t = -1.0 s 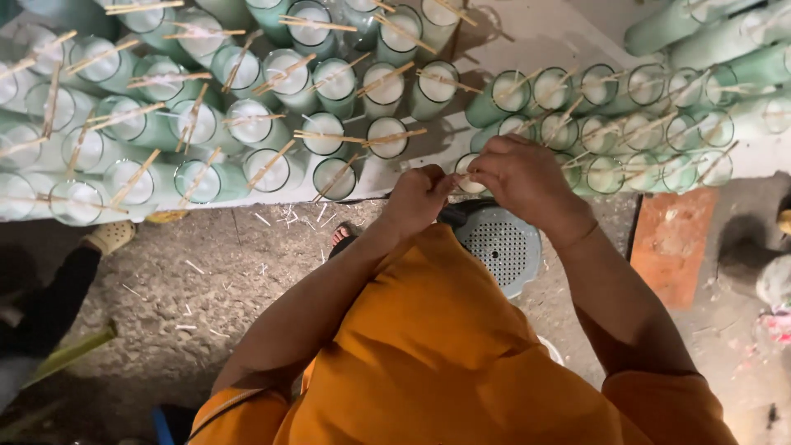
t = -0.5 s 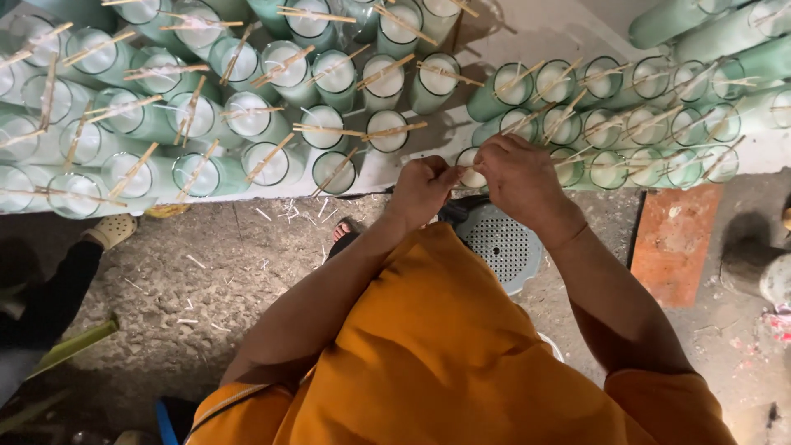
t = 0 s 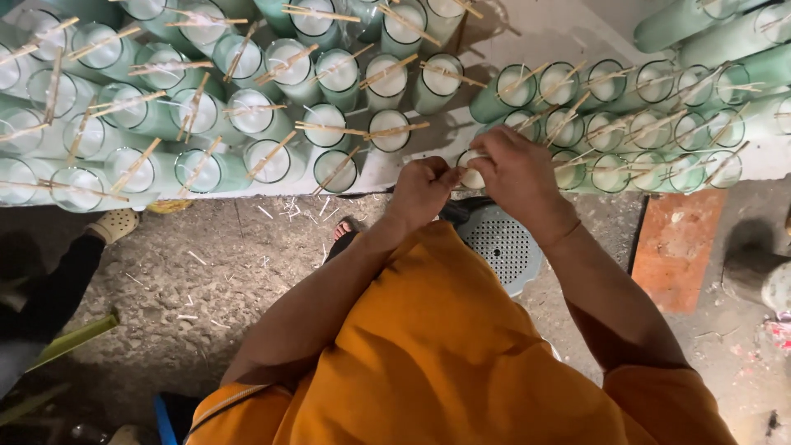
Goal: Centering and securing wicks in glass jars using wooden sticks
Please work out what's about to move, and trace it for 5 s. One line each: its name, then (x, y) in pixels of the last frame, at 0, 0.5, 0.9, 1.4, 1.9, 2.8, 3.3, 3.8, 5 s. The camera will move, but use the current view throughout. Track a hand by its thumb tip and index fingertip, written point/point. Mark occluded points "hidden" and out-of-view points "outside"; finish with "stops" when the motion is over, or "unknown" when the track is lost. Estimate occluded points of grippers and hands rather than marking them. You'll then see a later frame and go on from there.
glass candle jar with white wax: (472, 171) (472, 171) (472, 171) (472, 171) (472, 171) (393, 174) stops
thin wooden wick stick: (468, 169) (465, 168) (461, 167) (460, 171) (463, 170) (393, 171) stops
left hand: (457, 164)/(450, 183) (456, 161)/(451, 182) (458, 161)/(448, 184) (459, 164)/(452, 186) (459, 167)/(457, 185) (372, 234)/(370, 242) (460, 231)/(462, 219) (520, 182)/(514, 171) (503, 192)/(507, 179)
right hand: (467, 159)/(475, 152) (477, 172)/(466, 157) (466, 175)/(459, 157) (466, 178)/(459, 161) (468, 162)/(462, 159) (396, 201)/(398, 197) (523, 177)/(530, 159) (523, 169)/(530, 172) (529, 166)/(518, 153)

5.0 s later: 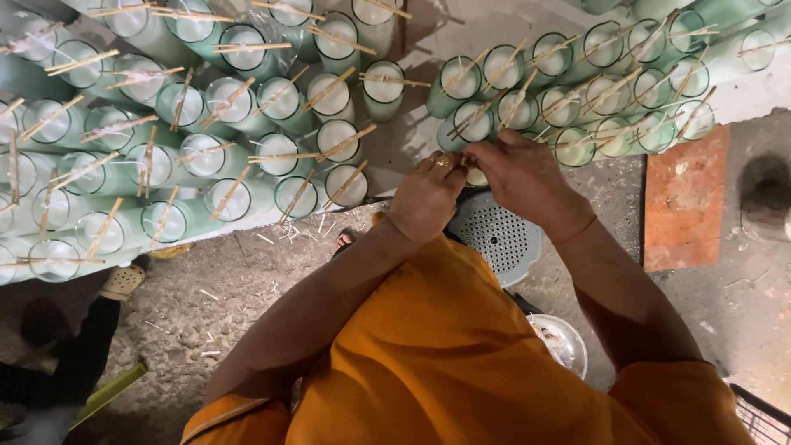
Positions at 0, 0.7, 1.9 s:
glass candle jar with white wax: (476, 173) (476, 173) (408, 165)
thin wooden wick stick: (467, 162) (466, 158) (407, 162)
left hand: (467, 185)/(467, 171) (462, 189)/(466, 168) (390, 245)/(396, 231)
right hand: (478, 157)/(463, 146) (479, 160)/(465, 140) (415, 182)/(417, 179)

